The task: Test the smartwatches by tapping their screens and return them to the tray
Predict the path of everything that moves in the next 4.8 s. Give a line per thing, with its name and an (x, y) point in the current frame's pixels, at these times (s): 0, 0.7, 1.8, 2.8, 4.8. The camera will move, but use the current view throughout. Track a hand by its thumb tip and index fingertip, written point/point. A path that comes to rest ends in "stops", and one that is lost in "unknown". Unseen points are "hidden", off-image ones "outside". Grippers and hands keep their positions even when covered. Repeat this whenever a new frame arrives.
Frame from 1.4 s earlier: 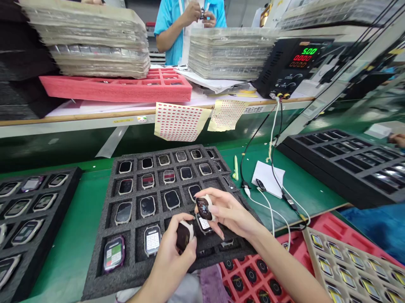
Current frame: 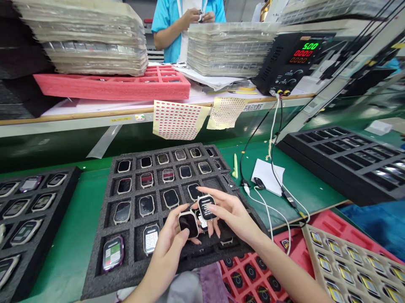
silver smartwatch: (188, 225) (186, 223) (188, 235) (187, 231) (190, 230)
silver smartwatch: (207, 207) (229, 213) hidden hidden hidden
silver smartwatch: hidden (216, 188) (206, 191) (201, 200) (209, 205)
left hand: (187, 224)/(188, 205) (193, 228)/(182, 202) (212, 233)/(195, 213) (197, 229)/(194, 214) (202, 230)/(189, 207)
right hand: (206, 204)/(197, 186) (215, 191)/(209, 176) (209, 190)/(195, 177) (206, 199)/(195, 187) (218, 208)/(197, 187)

